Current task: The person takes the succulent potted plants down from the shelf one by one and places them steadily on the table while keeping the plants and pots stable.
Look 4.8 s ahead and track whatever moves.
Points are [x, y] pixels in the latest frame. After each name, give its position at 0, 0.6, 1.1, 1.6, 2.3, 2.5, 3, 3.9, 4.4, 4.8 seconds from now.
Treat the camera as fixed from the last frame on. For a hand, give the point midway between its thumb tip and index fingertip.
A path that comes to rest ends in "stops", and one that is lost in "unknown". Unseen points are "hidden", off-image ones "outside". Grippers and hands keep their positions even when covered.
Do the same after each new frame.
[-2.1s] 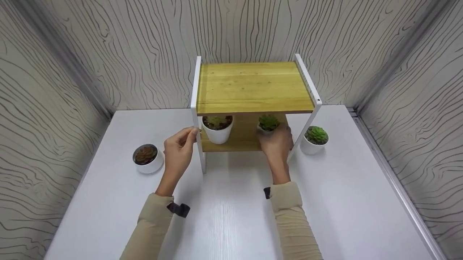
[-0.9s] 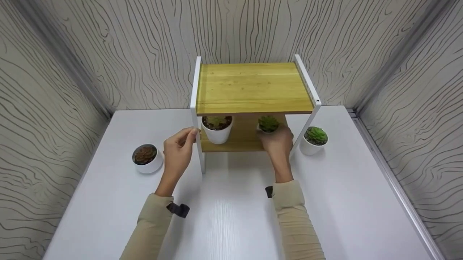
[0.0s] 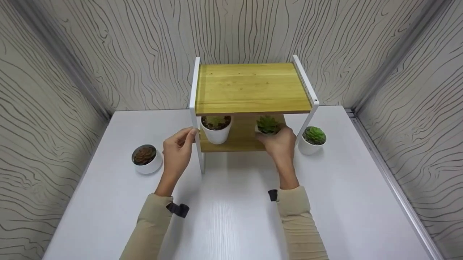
bright green succulent in small white pot: [267, 127] [260, 136] [263, 144] [265, 151] [287, 166] [294, 167] [304, 168] [325, 162] [327, 158] [330, 157]
right hand: [269, 136] [263, 145] [262, 153] [265, 159] [289, 174] [295, 175] [305, 175] [323, 168] [327, 165] [330, 164]

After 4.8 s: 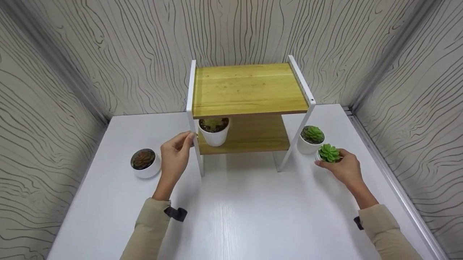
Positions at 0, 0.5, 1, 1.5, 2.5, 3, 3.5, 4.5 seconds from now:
bright green succulent in small white pot: [329, 155] [323, 159] [319, 163] [318, 164] stops
right hand: [329, 163] [324, 167] [323, 170] [321, 172] [320, 173] [322, 172] [326, 169] [318, 164]

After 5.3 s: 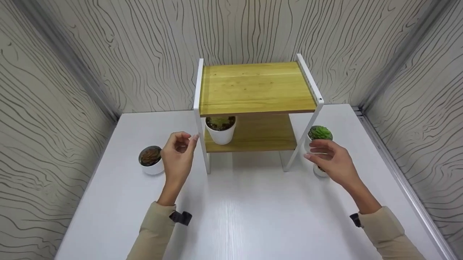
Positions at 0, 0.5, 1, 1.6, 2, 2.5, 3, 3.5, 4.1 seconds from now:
left hand: [200, 143] [213, 149] [221, 146] [232, 150] [233, 148] [229, 141] [225, 135] [225, 126] [228, 124]
right hand: [314, 155] [312, 149] [313, 140] [314, 134] stops

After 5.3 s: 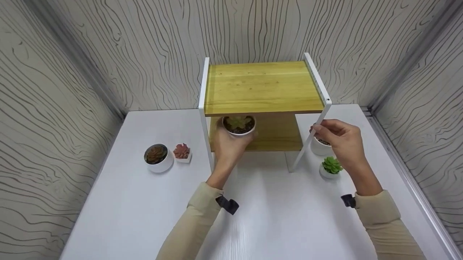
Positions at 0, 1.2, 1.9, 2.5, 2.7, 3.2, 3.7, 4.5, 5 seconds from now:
yellow-green succulent in tall white pot: [239, 126] [242, 148] [239, 161] [234, 167] [231, 169] [222, 173] [213, 176] [197, 174] [187, 173]
left hand: [247, 130] [250, 156] [248, 169] [243, 174] [239, 177] [229, 181] [220, 184] [205, 182] [195, 181]

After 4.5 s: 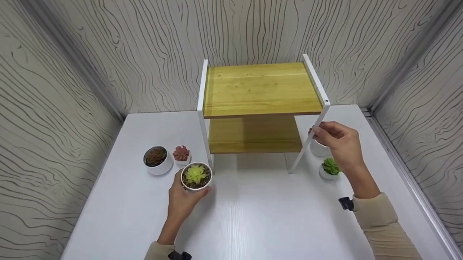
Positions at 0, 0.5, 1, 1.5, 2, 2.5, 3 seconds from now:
yellow-green succulent in tall white pot: [196, 176] [186, 175] [177, 176] [174, 178] [174, 176] [170, 173] [173, 171]
left hand: [204, 184] [194, 183] [185, 183] [181, 186] [180, 183] [177, 180] [179, 178]

